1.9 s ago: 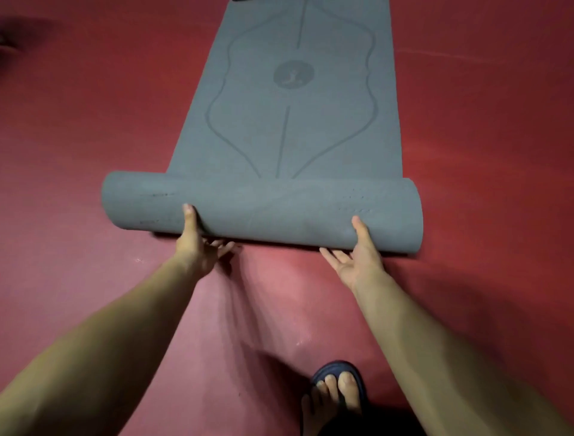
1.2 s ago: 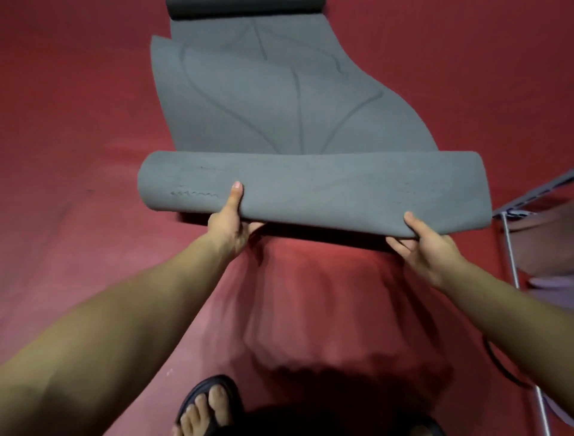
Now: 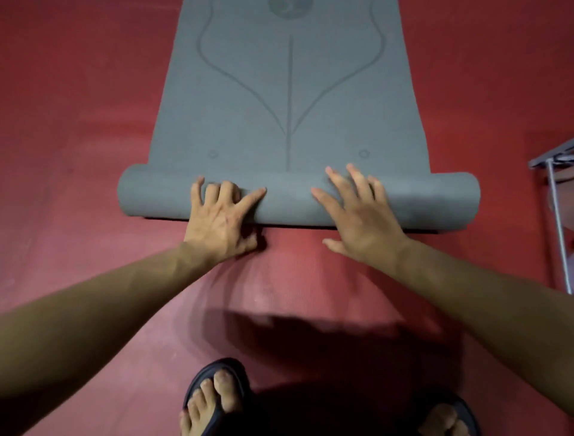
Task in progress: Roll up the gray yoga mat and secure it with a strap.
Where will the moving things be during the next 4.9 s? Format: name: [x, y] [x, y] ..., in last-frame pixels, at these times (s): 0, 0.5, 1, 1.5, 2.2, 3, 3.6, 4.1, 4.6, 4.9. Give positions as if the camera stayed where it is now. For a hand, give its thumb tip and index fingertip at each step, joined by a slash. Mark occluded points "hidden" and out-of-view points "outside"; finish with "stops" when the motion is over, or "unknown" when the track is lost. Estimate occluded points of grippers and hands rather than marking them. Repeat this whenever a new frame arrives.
gray yoga mat: [291, 130] [297, 154] [298, 173] [298, 184] [298, 187] [300, 180] [300, 189] [301, 186] [301, 191] [299, 195]
left hand: [258, 239]/[256, 192] [300, 263]/[293, 228] [300, 289]/[289, 260] [297, 308]/[287, 287] [294, 318]/[290, 306] [297, 325]/[280, 292] [299, 296]/[272, 273] [267, 293]/[271, 272] [264, 299]/[251, 271] [241, 291]/[238, 276]
right hand: [328, 244]/[321, 196] [325, 265]/[325, 225] [311, 281]/[311, 257] [305, 306]/[309, 291] [303, 314]/[310, 308] [296, 306]/[306, 262] [308, 302]/[320, 264] [329, 293]/[322, 265] [329, 296]/[325, 260] [352, 292]/[342, 264]

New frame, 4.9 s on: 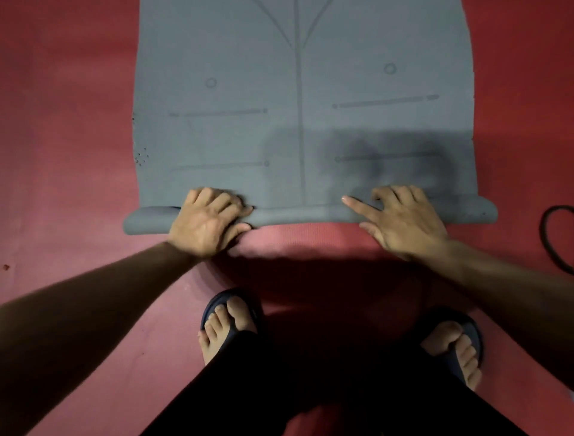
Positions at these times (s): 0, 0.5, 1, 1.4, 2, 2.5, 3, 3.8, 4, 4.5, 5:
gray yoga mat: [303, 115] [306, 114] [305, 116] [306, 111] [307, 109] [302, 93] [299, 76] [310, 116] [313, 116] [311, 96] [312, 75]
left hand: [246, 223]/[242, 209] [237, 229]/[245, 201] [215, 224]/[216, 203] [213, 220]/[221, 194] [214, 222]/[198, 203] [215, 194]/[197, 170] [215, 155]/[196, 131] [230, 228]/[229, 211] [237, 229]/[216, 203] [242, 182]/[228, 173] [276, 165]/[249, 114]
right hand: [361, 220]/[351, 192] [358, 219]/[351, 190] [374, 217]/[367, 192] [373, 217]/[364, 189] [373, 214]/[382, 188] [366, 181]/[382, 157] [360, 161]/[379, 118] [382, 223]/[382, 207] [378, 213]/[376, 182] [365, 219]/[366, 183] [337, 162]/[344, 109]

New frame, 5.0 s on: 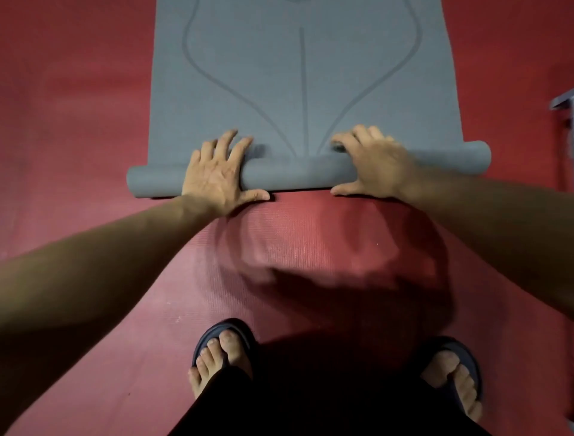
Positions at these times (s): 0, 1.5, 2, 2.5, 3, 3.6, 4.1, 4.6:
gray yoga mat: [305, 112] [319, 135] [324, 148] [327, 117] [333, 159] [337, 124] [338, 91] [340, 142]
left hand: [271, 196]/[245, 147] [288, 243]/[276, 200] [277, 220]/[284, 199] [284, 195]/[272, 166] [289, 267]/[286, 217] [294, 183]/[284, 163] [301, 201]/[298, 143] [292, 271]/[293, 218]
right hand: [331, 193]/[336, 143] [339, 232]/[340, 186] [360, 270]/[364, 223] [347, 207]/[355, 151] [353, 267]/[354, 214] [356, 258]/[369, 187] [354, 197]/[357, 147] [357, 272]/[360, 213]

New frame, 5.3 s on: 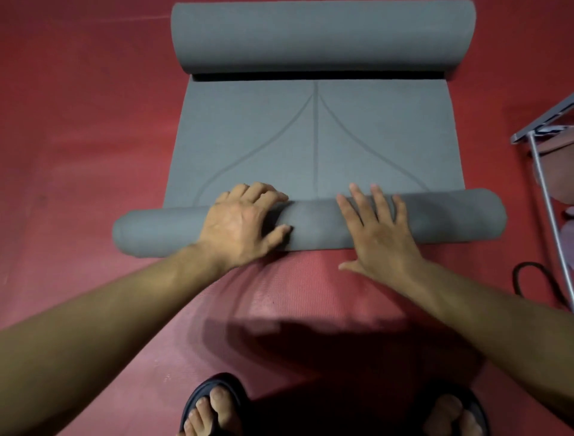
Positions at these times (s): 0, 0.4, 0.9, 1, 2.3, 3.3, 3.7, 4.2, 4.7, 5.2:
gray yoga mat: [316, 148] [317, 146] [315, 196] [315, 190] [316, 230] [316, 212] [318, 228] [316, 207] [311, 215] [313, 222]
left hand: [290, 226]/[282, 199] [287, 246]/[284, 186] [284, 301]/[293, 238] [284, 287]/[289, 229] [278, 308]/[288, 251] [297, 291]/[293, 226] [281, 305]/[294, 241] [308, 283]/[284, 216] [291, 277]/[286, 210] [292, 268]/[293, 221]
right hand: [344, 277]/[346, 201] [336, 242]/[331, 193] [342, 285]/[338, 237] [351, 285]/[351, 247] [351, 320]/[353, 260] [329, 256]/[335, 185] [330, 259]/[341, 184] [328, 184]/[340, 145] [334, 218]/[348, 183] [330, 197]/[341, 165]

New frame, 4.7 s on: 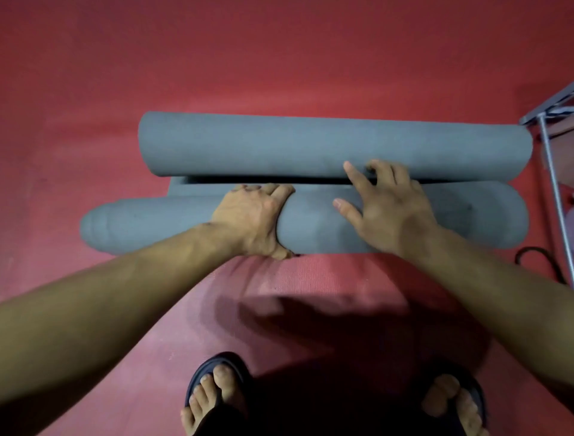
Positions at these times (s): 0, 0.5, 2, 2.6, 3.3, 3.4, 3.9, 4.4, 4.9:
gray yoga mat: [314, 198] [316, 205] [306, 211] [307, 232] [313, 200] [311, 199] [323, 215] hidden hidden
left hand: [293, 260]/[289, 193] [295, 250]/[296, 203] [278, 231]/[271, 201] [274, 278]/[277, 205] [256, 161]/[245, 171] [256, 162]/[243, 177] [257, 221]/[234, 202] unknown
right hand: [337, 200]/[351, 166] [334, 180]/[345, 148] [324, 184]/[340, 139] [332, 259]/[346, 205] [332, 211]/[343, 210] [340, 235]/[355, 238] [403, 170]/[381, 203] unknown

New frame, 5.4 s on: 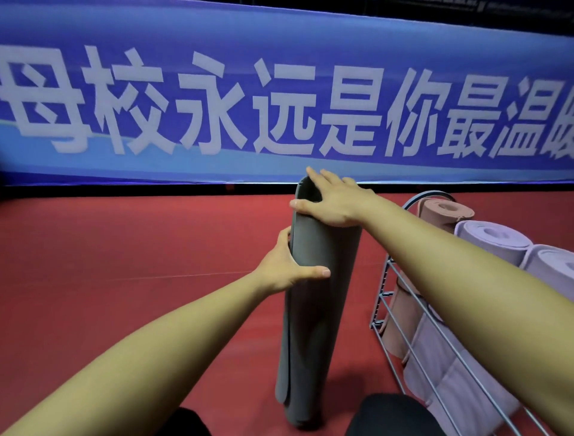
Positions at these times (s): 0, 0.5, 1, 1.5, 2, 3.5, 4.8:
gray yoga mat: [316, 301] [314, 323] [314, 328] [317, 329] [318, 291] [389, 325] [321, 326]
black elastic loop strap: [393, 403] [393, 403] [393, 403] [393, 403] [393, 403] [394, 413] [340, 255]
left hand: [329, 274]/[299, 230] [307, 304]/[305, 285] [310, 247]/[317, 265] [305, 244]/[309, 266] [327, 285]/[309, 262] [393, 320]/[386, 293] [316, 263]/[311, 258]
right hand: [292, 200]/[309, 165] [290, 256]/[302, 236] [345, 248]/[331, 260] [340, 250]/[330, 261] [334, 270]/[327, 274] [394, 418]/[396, 420] [337, 245]/[346, 254]

